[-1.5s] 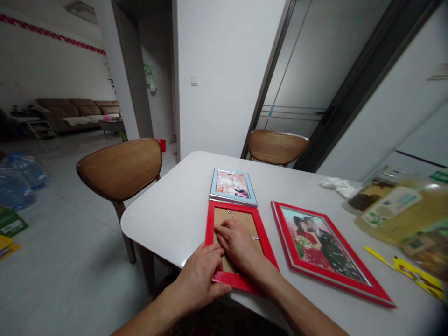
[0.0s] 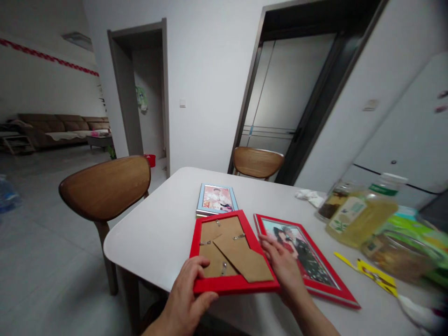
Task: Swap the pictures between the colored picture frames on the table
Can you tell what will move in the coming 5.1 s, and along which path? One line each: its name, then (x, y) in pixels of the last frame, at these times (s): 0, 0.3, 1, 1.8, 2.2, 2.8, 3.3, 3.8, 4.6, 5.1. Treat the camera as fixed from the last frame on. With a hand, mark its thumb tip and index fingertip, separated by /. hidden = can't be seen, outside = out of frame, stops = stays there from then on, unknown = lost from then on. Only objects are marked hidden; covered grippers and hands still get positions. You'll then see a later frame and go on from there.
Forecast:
red picture frame with purple photo: (230, 250) (263, 240) (299, 248) (300, 252) stops
light blue picture frame: (217, 199) (217, 199) (217, 199) (221, 208) (229, 230) (222, 263) stops
pink wedding photo with cream paper backing: (217, 198) (217, 198) (217, 198) (221, 206) (224, 234) hidden hidden hidden hidden hidden
left hand: (216, 292)/(211, 283) (245, 283)/(243, 277) (286, 271)/(280, 248) (216, 229)/(215, 220) (229, 235)/(219, 209) (196, 263)/(193, 238) (193, 263)/(191, 240) stops
right hand: (256, 240)/(250, 236) (244, 251)/(235, 254) (318, 244)/(317, 239) unknown

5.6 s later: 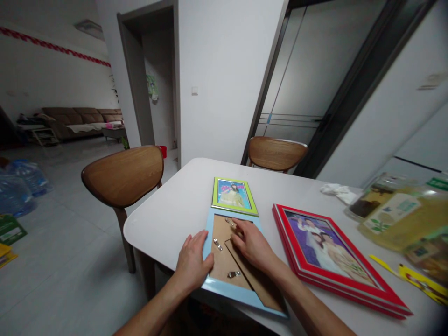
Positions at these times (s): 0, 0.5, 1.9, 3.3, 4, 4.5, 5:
light blue picture frame: (238, 256) (241, 256) (251, 258) (244, 259) stops
larger brown backing board with stand: (237, 252) (237, 246) (172, 235) stops
pink wedding photo with cream paper backing: hidden hidden (233, 231) (203, 226) (243, 254) (245, 254) (238, 250)
left hand: (209, 253)/(209, 232) (215, 250)/(213, 237) (235, 260)/(240, 234) (196, 242)/(203, 225) (229, 294)/(225, 256) (233, 298)/(229, 263) (232, 284)/(227, 251)
right hand: (235, 234)/(232, 222) (242, 256)/(238, 243) (263, 239)/(271, 219) (226, 231)/(229, 214) (259, 240)/(256, 224) (258, 238)/(254, 226) (242, 243)/(239, 234)

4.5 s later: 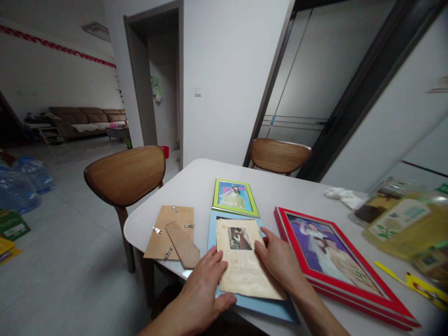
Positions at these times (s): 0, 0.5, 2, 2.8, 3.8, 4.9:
light blue picture frame: (246, 261) (246, 261) (243, 255) (242, 254) (240, 251) (238, 249)
larger brown backing board with stand: (172, 233) (172, 233) (243, 254) (239, 248) stops
left hand: (232, 301)/(229, 266) (231, 287)/(226, 254) (235, 287)/(234, 261) (233, 306)/(229, 262) (233, 304)/(229, 270) (228, 302)/(221, 279)
right hand: (259, 241)/(255, 229) (243, 246)/(239, 236) (264, 286)/(261, 267) (244, 292)/(234, 278) (224, 249)/(218, 244) (218, 247)/(218, 254)

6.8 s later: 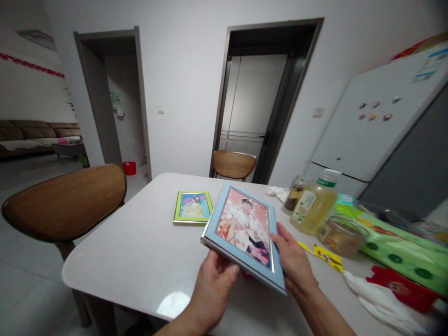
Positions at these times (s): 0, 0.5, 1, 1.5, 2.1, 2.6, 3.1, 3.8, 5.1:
light blue picture frame: (246, 231) (273, 240) (267, 243) stops
lime green picture frame: (193, 207) (193, 207) (194, 214) (190, 274) (187, 272) (175, 247) (179, 252) (181, 253) (189, 257)
pink wedding photo with cream paper backing: (246, 227) (271, 237) (266, 241) stops
blue portrait photo with cream paper backing: (193, 206) (193, 206) (194, 212) (192, 270) (189, 267) hidden hidden hidden hidden
left hand: (239, 263)/(234, 241) (238, 261)/(239, 256) (201, 244)/(197, 232) (197, 333)/(198, 307) (199, 322)/(197, 304) (156, 277)/(148, 248) (163, 295)/(166, 280) (164, 294)/(165, 282) (174, 299)/(175, 284)
right hand: (269, 232)/(273, 221) (287, 232)/(286, 224) (258, 232)/(254, 224) (216, 265)/(217, 248) (219, 256)/(219, 241) (182, 268)/(180, 254) (181, 271)/(175, 270) (199, 242)/(195, 245) (189, 229)/(190, 229)

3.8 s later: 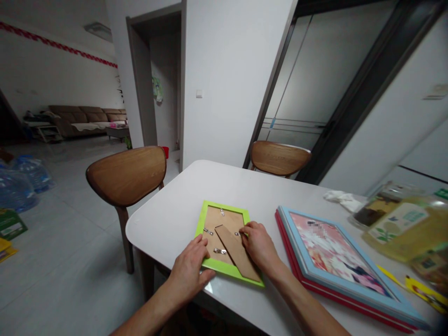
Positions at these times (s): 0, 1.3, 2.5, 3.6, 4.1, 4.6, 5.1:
lime green picture frame: (228, 240) (236, 245) (243, 268) (243, 242) (245, 238) (246, 242) (241, 248)
smaller brown backing board with stand: (227, 237) (227, 237) (235, 232) (181, 230) (171, 229) stops
blue portrait photo with cream paper backing: hidden hidden hidden (241, 241) (242, 228) (216, 216) (204, 235)
left hand: (210, 273)/(211, 263) (220, 280)/(220, 267) (219, 236)/(217, 225) (175, 225)/(171, 213) (270, 288)/(246, 232) (212, 232)/(214, 211) (179, 245)/(183, 231)
right hand: (243, 233)/(238, 234) (231, 218)/(230, 218) (236, 233)/(235, 225) (262, 243)/(262, 229) (267, 229)/(270, 211) (264, 236)/(269, 220) (264, 249)/(263, 238)

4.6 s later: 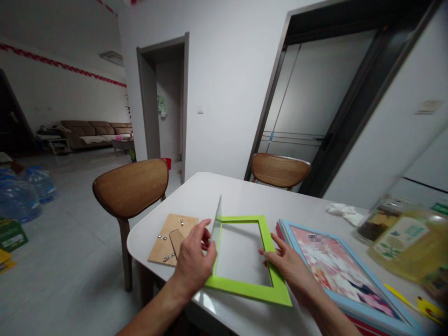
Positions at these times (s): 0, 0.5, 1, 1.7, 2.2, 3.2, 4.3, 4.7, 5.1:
lime green picture frame: (245, 256) (241, 262) (242, 264) (242, 264) (242, 264) (242, 264) (237, 254) stops
smaller brown backing board with stand: (174, 240) (174, 240) (174, 240) (174, 240) (174, 240) (178, 250) (237, 252) stops
blue portrait photo with cream paper backing: (216, 229) (205, 248) (205, 246) (236, 250) (243, 258) (241, 261) hidden hidden hidden
left hand: (211, 244)/(213, 223) (180, 258)/(184, 243) (200, 279)/(211, 253) (225, 255)/(221, 242) (228, 289)/(228, 260) (165, 278)/(174, 263) (233, 298)/(230, 282) (227, 294)/(225, 277) (226, 295)/(222, 279)
right hand: (263, 250)/(269, 233) (265, 265)/(264, 252) (221, 247)/(224, 228) (253, 245)/(249, 235) (258, 244)/(249, 236) (191, 267)/(187, 248) (252, 280)/(245, 268) (239, 280)/(228, 278) (253, 253)/(249, 248)

